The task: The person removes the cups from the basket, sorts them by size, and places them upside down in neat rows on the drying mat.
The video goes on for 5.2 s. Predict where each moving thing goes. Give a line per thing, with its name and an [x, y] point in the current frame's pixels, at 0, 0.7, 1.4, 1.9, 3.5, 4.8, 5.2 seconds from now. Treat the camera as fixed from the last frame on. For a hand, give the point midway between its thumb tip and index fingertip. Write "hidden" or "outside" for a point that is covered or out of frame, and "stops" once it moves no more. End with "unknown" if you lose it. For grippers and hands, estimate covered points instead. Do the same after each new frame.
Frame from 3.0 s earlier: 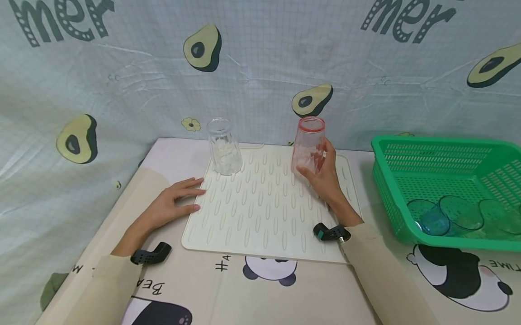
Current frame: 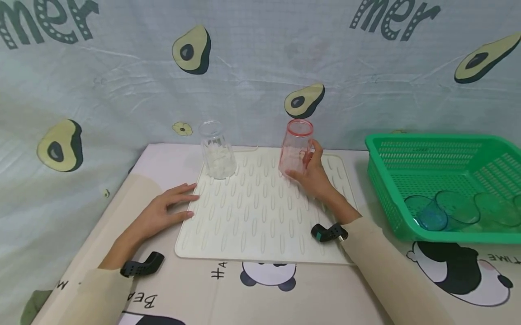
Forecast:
small blue glass: [420, 213] [420, 213] [420, 213] [420, 213] [418, 206] [390, 168] [350, 175]
right hand: [296, 156] [317, 153] [376, 177] [405, 192] [405, 203] [401, 164] [363, 174]

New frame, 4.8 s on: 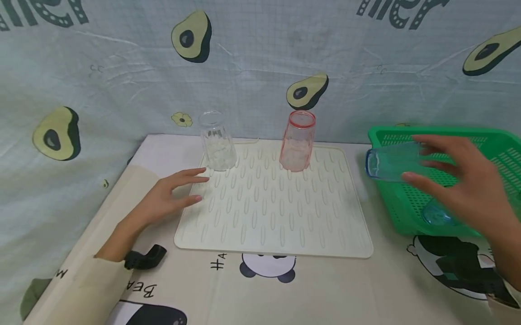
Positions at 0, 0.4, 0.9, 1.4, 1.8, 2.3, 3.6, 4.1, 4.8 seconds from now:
small blue glass: [395, 162] [353, 169] [303, 180] [291, 187] [292, 189] [293, 197] [289, 177] [270, 172] [235, 173]
left hand: [202, 190] [229, 182] [260, 184] [274, 189] [272, 189] [273, 191] [211, 182] [190, 192] [189, 201]
right hand: [406, 158] [367, 168] [314, 177] [301, 183] [298, 188] [287, 200] [287, 181] [270, 175] [236, 175]

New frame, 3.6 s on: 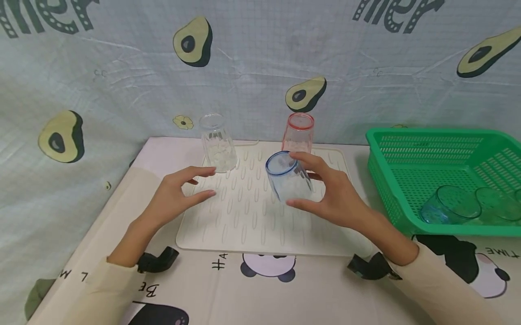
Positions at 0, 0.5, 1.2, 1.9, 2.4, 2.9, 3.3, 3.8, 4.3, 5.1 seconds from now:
small blue glass: [288, 177] [270, 173] [237, 174] [217, 170] [210, 177] [211, 180] [209, 181] stops
left hand: [212, 183] [191, 193] [190, 203] [191, 202] unknown
right hand: [286, 181] [269, 175] [236, 176] [216, 170] [209, 174] [209, 177] [207, 179] [207, 180] [206, 181] [211, 183]

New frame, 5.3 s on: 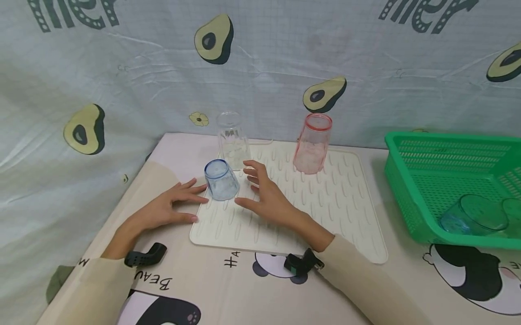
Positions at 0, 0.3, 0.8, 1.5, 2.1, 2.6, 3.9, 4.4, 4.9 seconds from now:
small blue glass: [474, 216] [474, 216] [474, 216] [474, 216] [474, 216] [474, 216] [460, 202] [460, 175] [420, 166]
left hand: [201, 211] [200, 211] [200, 211] [198, 211] [197, 212] [199, 211] [198, 210] [195, 174] [299, 184]
right hand: [236, 181] [258, 178] [323, 187] [431, 183] [438, 197] [448, 207] [454, 186] [474, 162] [435, 156]

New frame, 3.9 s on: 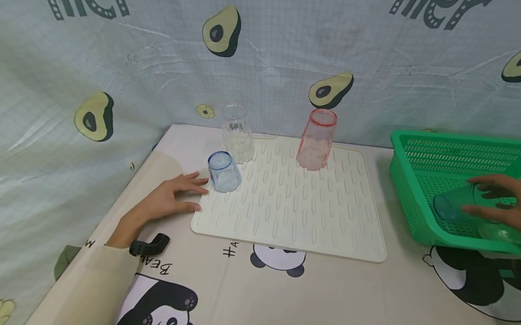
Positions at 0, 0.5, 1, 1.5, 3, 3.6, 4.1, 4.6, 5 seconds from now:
small blue glass: [464, 203] [466, 175] [420, 162] [344, 176] [314, 181] [321, 168] [314, 162] [294, 163] [283, 163]
left hand: [201, 201] [198, 165] [299, 178] [312, 167] [296, 168] [259, 208] [243, 204] [220, 212] [204, 204]
right hand: [462, 188] [484, 164] [441, 156] [359, 171] [311, 185] [319, 171] [311, 165] [290, 164] [278, 164]

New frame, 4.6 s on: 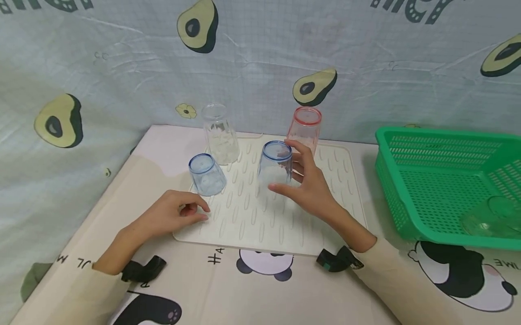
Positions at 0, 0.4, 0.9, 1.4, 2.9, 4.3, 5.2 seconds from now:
small blue glass: [275, 166] [265, 167] [259, 167] [254, 174] [251, 179] stops
left hand: [204, 217] [186, 210] stops
right hand: [274, 165] [262, 166] [258, 165] [253, 171] [250, 178] [251, 176] [293, 175]

